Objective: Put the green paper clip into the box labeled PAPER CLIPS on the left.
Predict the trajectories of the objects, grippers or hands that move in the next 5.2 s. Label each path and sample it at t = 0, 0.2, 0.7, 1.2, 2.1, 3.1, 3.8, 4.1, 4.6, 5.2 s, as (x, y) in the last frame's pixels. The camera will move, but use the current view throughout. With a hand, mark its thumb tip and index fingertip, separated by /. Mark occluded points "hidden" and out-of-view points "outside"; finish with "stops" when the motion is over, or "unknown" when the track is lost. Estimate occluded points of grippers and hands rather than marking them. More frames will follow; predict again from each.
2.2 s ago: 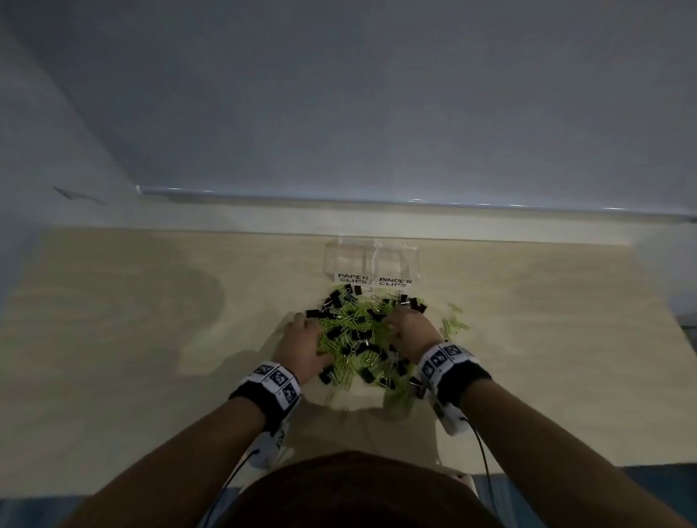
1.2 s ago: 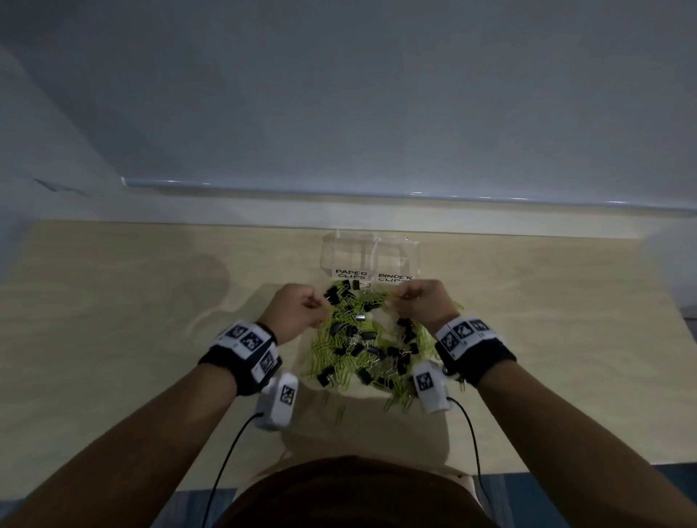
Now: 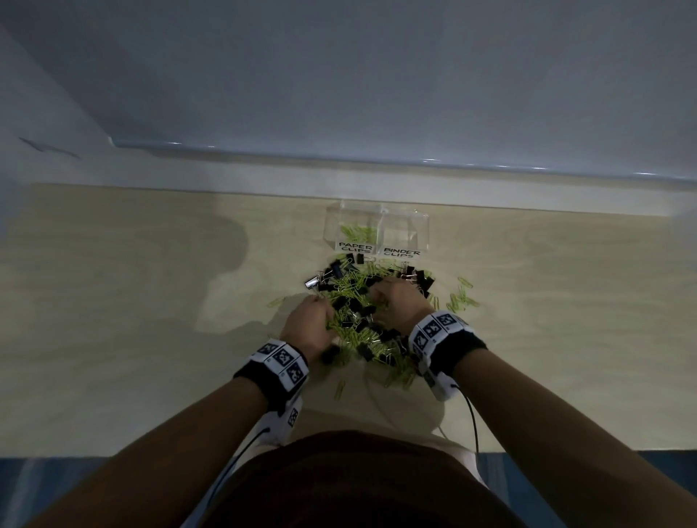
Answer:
left hand: (335, 329)/(331, 316) (326, 328)/(328, 323) (331, 288)/(331, 288) (357, 225)/(359, 217) (321, 318)/(329, 290) (314, 306)/(315, 307) (366, 212)/(363, 211) (355, 225)/(351, 224) (361, 215)/(361, 212) (325, 316)/(324, 285)
right hand: (378, 316)/(375, 305) (385, 316)/(390, 313) (394, 263)/(394, 266) (382, 224)/(377, 217) (399, 310)/(389, 299) (378, 299)/(373, 295) (374, 212)/(375, 205) (392, 240)/(382, 237) (378, 278)/(366, 265) (341, 308)/(334, 296)

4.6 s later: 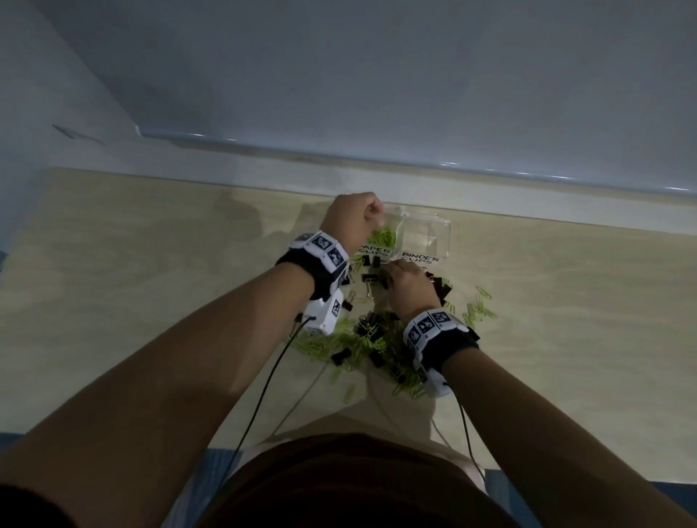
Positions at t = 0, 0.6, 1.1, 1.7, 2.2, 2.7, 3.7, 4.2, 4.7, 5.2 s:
black binder clip: hidden hidden (316, 275) (316, 275) hidden hidden (291, 256) (274, 251) stops
black binder clip: hidden hidden hidden hidden hidden hidden hidden (355, 301) (355, 273) (349, 274)
left hand: (383, 218)/(383, 214) (339, 317)/(339, 286) (336, 320)/(342, 307) (336, 325)/(335, 319) (352, 288)/(351, 281) (381, 226)/(383, 213) (299, 259)/(296, 243) (296, 278)/(302, 277) (294, 318)/(297, 311) (310, 333)/(316, 321)
right hand: (395, 283)/(383, 269) (356, 311)/(348, 297) (371, 306)/(357, 303) (359, 322)/(352, 319) (389, 277)/(388, 273) (398, 224)/(394, 217) (356, 263)/(365, 262) (358, 307)/(346, 303) (353, 282)/(349, 266) (346, 363)/(335, 349)

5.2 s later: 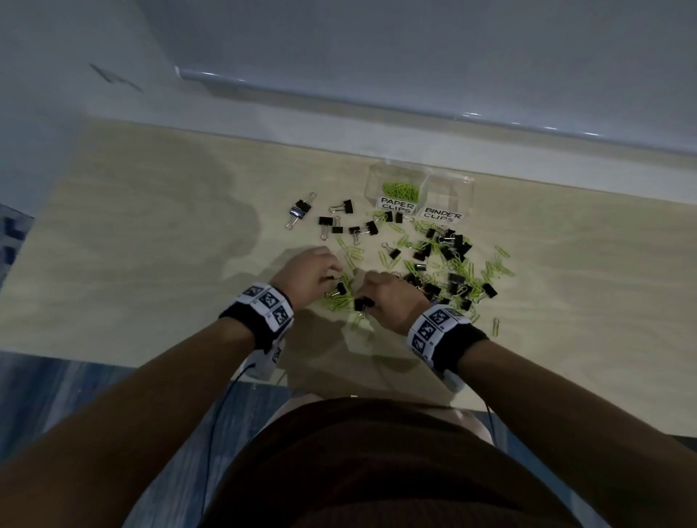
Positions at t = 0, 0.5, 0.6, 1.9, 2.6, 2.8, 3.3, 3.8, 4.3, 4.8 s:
bunch of green paper clips: hidden hidden hidden (357, 300) (345, 294) (340, 298) (369, 276) (409, 176) (403, 187) hidden
black binder clip: hidden (361, 302) (361, 302) (345, 280) (299, 244) stops
left hand: (334, 279)/(340, 269) (326, 266)/(331, 256) (312, 245)/(319, 236) (350, 283)/(350, 272) (328, 304)/(314, 264) (340, 319)/(317, 268) (359, 277)/(358, 276) (398, 180)/(392, 176) (370, 222)/(372, 211) (332, 302)/(325, 288)
right hand: (369, 309)/(357, 297) (381, 293)/(381, 290) (380, 269)/(380, 265) (363, 228)/(356, 223) (363, 304)/(354, 269) (356, 320)/(348, 269) (387, 275)/(373, 268) (420, 170)/(419, 163) (410, 221)/(401, 214) (387, 273)/(363, 268)

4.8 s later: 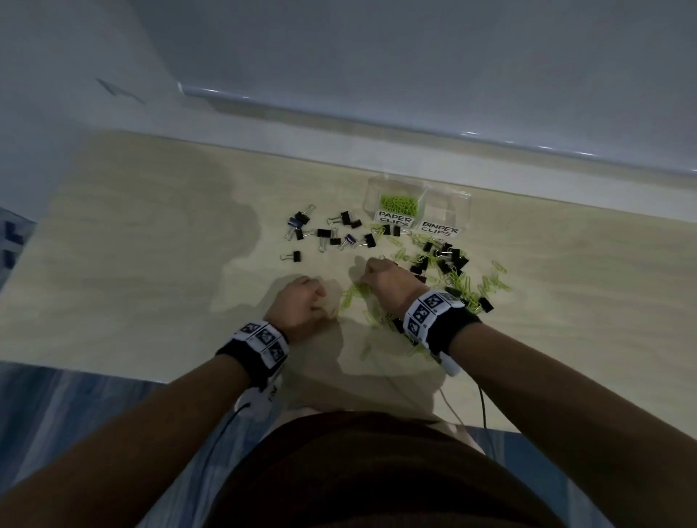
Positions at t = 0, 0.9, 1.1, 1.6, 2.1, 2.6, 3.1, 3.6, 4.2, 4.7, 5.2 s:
bunch of green paper clips: (353, 295) (373, 291) (372, 292) (383, 251) (395, 207) hidden hidden hidden hidden hidden hidden
left hand: (329, 314)/(322, 299) (366, 296)/(366, 296) (364, 298)/(361, 295) (375, 254)/(373, 250) (395, 212)/(389, 199) (358, 313)/(365, 280) (359, 301)/(362, 286) (367, 297)/(368, 288) (402, 195)/(396, 183) (372, 248)/(375, 235) (357, 229)/(369, 219)
right hand: (383, 286)/(360, 280) (382, 300)/(380, 288) (386, 294)/(383, 291) (407, 229)/(407, 227) (408, 206)/(409, 200) (381, 315)/(365, 285) (381, 303)/(373, 294) (387, 299)/(377, 293) (418, 184)/(414, 177) (389, 262)/(385, 261) (394, 244)/(384, 230)

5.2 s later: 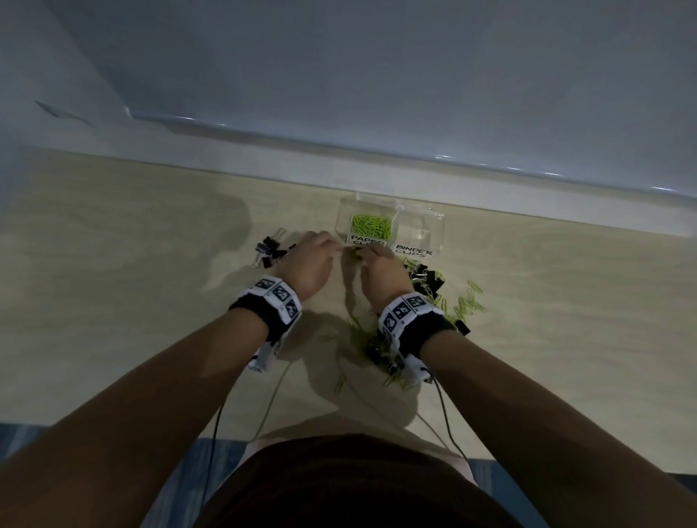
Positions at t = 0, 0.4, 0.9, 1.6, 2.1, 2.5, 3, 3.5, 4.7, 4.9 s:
black binder clip: hidden hidden hidden hidden (366, 348) (346, 319) (320, 280) (309, 282) stops
black binder clip: hidden hidden hidden hidden hidden hidden hidden hidden (385, 309) (393, 268)
left hand: (328, 256)/(341, 244) (360, 280)/(373, 263) (363, 269)/(369, 253) (381, 356)/(382, 336) (359, 353)/(368, 340) (372, 354)/(370, 338) (318, 285)/(322, 278) (373, 330)/(366, 319) (342, 281)/(361, 263) (351, 318)/(363, 301)
right hand: (367, 270)/(356, 255) (388, 287)/(372, 275) (383, 277)/(378, 278) (377, 276)/(374, 273) (380, 277)/(371, 278) (384, 314)/(385, 309) (381, 284)/(383, 281) (383, 303)/(376, 299) (385, 318)/(382, 320) (384, 277)/(386, 274)

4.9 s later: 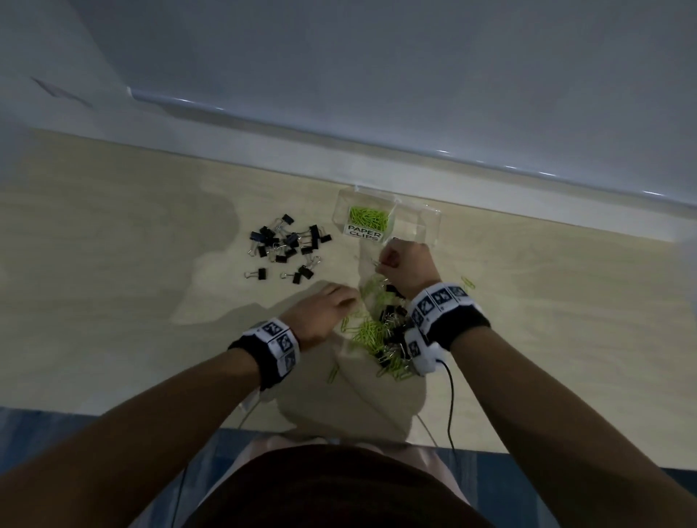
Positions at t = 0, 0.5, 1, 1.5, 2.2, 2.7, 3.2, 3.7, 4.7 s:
bunch of green paper clips: hidden (347, 319) (365, 314) (382, 257) hidden hidden hidden hidden hidden
bunch of green paper clips: hidden hidden hidden hidden (363, 312) (360, 315) (362, 295) (375, 209) hidden
bunch of green paper clips: hidden hidden hidden hidden hidden hidden hidden (359, 316) (377, 317)
black binder clip: (389, 260) (353, 246) stops
left hand: (347, 309)/(359, 293) (342, 379)/(335, 308) (362, 317)/(361, 310) (369, 260)/(368, 256) (359, 300)/(363, 272) (357, 326)/(355, 313) (356, 296)/(355, 292) (366, 198)/(369, 195) (370, 319)/(371, 304)
right hand: (381, 268)/(382, 266) (360, 326)/(355, 298) (382, 316)/(377, 311) (396, 264)/(403, 261) (384, 275)/(373, 267) (373, 317)/(363, 307) (386, 280)/(383, 274) (384, 208)/(385, 196) (383, 324)/(381, 317)

